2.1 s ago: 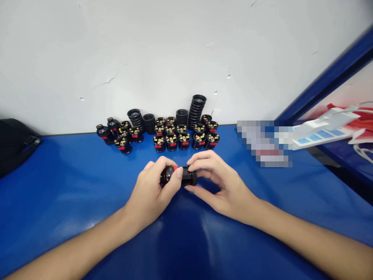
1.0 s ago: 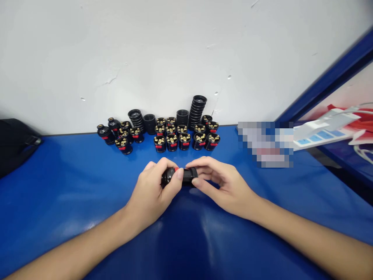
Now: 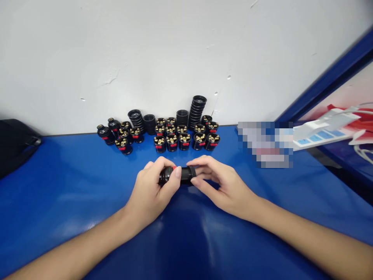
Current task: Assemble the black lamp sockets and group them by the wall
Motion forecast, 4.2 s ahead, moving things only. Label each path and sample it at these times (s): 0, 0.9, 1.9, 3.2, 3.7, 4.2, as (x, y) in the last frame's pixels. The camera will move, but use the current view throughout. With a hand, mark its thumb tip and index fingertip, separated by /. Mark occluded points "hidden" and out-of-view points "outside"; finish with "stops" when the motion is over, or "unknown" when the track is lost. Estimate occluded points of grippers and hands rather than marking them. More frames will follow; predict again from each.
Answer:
black threaded socket ring: (192, 175) (192, 175) (193, 176) (193, 175) (194, 173) (198, 166)
right hand: (190, 181)/(187, 168) (194, 185)/(190, 180) (189, 185)/(185, 167) (189, 186)/(184, 170) (191, 186)/(185, 170) (196, 174)/(193, 156)

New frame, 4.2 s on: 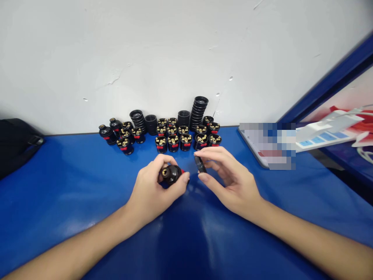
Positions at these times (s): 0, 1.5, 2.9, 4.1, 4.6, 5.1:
black lamp socket body with red switch: (180, 177) (186, 188) (192, 187) (189, 188) (186, 183) (187, 183)
black threaded socket ring: (200, 166) (140, 119) (150, 116) stops
black domed socket cap: (169, 175) (186, 183) (172, 184) (170, 185) (165, 181) (166, 180)
left hand: (185, 173)/(177, 171) (156, 127)/(156, 128) (181, 173)/(173, 193) (179, 171)/(172, 195) (174, 165)/(166, 192) (174, 166)/(167, 190)
right hand: (198, 175)/(195, 156) (186, 199)/(183, 166) (188, 198)/(183, 189) (189, 186)/(186, 180) (189, 192)/(184, 183) (190, 192)/(183, 182)

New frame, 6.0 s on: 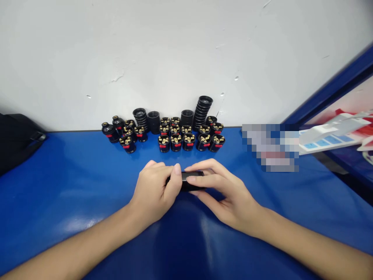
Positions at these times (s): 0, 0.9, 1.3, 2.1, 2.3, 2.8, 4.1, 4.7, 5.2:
black lamp socket body with red switch: (191, 181) (195, 171) (195, 173) (191, 175) (191, 175) (188, 173) (142, 140) stops
black domed socket cap: (169, 180) (173, 162) (154, 126) (139, 109) (139, 109) hidden (140, 109) stops
black lamp socket body with red switch: (112, 135) (112, 135) hidden hidden hidden hidden hidden (116, 150) (167, 178)
black threaded socket ring: (114, 139) (114, 139) hidden hidden hidden hidden hidden (118, 154) (145, 160)
black domed socket cap: (107, 128) (107, 128) (107, 128) (107, 128) (107, 128) (107, 128) hidden (112, 141) (135, 152)
left hand: (177, 166)/(169, 189) (182, 164)/(179, 159) (161, 134)/(152, 124) (147, 113)/(139, 115) (148, 111)/(140, 115) (155, 124)/(155, 116) (141, 144)/(141, 129) (117, 144)/(112, 146) (166, 172)/(159, 176)
right hand: (197, 189)/(187, 185) (195, 179)/(202, 162) (197, 184)/(195, 160) (197, 185)/(190, 166) (194, 187)/(191, 164) (193, 181)/(194, 172) (196, 183)/(190, 178) (196, 183)/(191, 180) (191, 188)/(187, 174)

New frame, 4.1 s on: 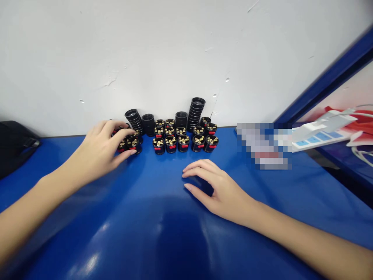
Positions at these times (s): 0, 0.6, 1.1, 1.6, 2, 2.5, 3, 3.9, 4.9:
black lamp socket body with red switch: hidden (110, 155) (158, 181) (183, 177) (182, 181) stops
black threaded socket ring: hidden (111, 158) (137, 164) (193, 176) (192, 182) (191, 177) (190, 179) stops
black domed socket cap: hidden (105, 145) (127, 156) (171, 178) (167, 181) stops
left hand: (134, 147)/(134, 132) (110, 148)/(106, 150) (158, 174)/(152, 180) (181, 181)/(180, 170) (178, 173)/(177, 177) (178, 176)/(177, 173) (178, 177)/(177, 173) stops
right hand: (189, 185)/(183, 180) (189, 184)/(184, 181) (184, 190)/(180, 176) (188, 183)/(188, 172) (187, 192)/(187, 180) (188, 186)/(187, 168) stops

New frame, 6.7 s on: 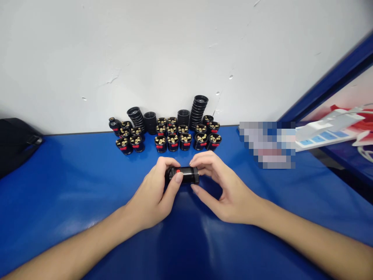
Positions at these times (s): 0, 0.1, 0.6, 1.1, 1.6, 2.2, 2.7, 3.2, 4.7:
black lamp socket body with red switch: (185, 175) (185, 175) (184, 175) (183, 174) (184, 174) (183, 175) (181, 173) (176, 185) (183, 190)
black threaded socket ring: (196, 175) (196, 175) (194, 174) (193, 175) (195, 177) (193, 179) (196, 175) (201, 169) (150, 116)
black domed socket cap: (170, 175) (170, 176) (169, 175) (168, 174) (169, 174) (168, 175) (166, 172) (178, 180) (184, 184)
left hand: (180, 173)/(179, 169) (180, 174)/(179, 168) (179, 174)/(178, 170) (177, 171)/(178, 168) (177, 171)/(178, 167) (177, 174)/(178, 169) (173, 171)/(173, 167) (191, 188)/(180, 180) (153, 114)/(149, 115)
right hand: (194, 187)/(192, 170) (195, 181)/(192, 171) (191, 180)/(188, 167) (192, 186)/(189, 167) (193, 187)/(188, 171) (191, 187)/(186, 169) (197, 179)/(192, 175) (200, 173)/(200, 174) (185, 200)/(179, 183)

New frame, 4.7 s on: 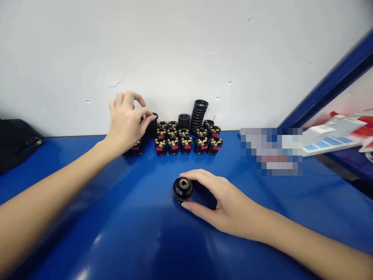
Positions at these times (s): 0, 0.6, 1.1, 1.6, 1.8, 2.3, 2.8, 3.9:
black lamp socket body with red switch: (183, 192) (185, 190) (195, 190) (190, 185) (189, 184) (193, 179) (186, 183) (184, 187)
black domed socket cap: (184, 186) (186, 185) hidden hidden hidden (168, 170) (131, 108) (135, 112)
left hand: (154, 114)/(150, 117) (155, 115)/(153, 113) (181, 172)/(171, 192) (178, 167)/(170, 193) (176, 165)/(169, 191) (166, 151)/(156, 185) (141, 109)/(131, 97) (143, 119)/(137, 116)
right hand: (185, 204)/(178, 185) (186, 200)/(180, 185) (188, 197)/(188, 199) (187, 198)/(183, 177) (191, 191)/(183, 178) (201, 184)/(211, 201) (190, 194)/(209, 199) (189, 197)/(202, 197)

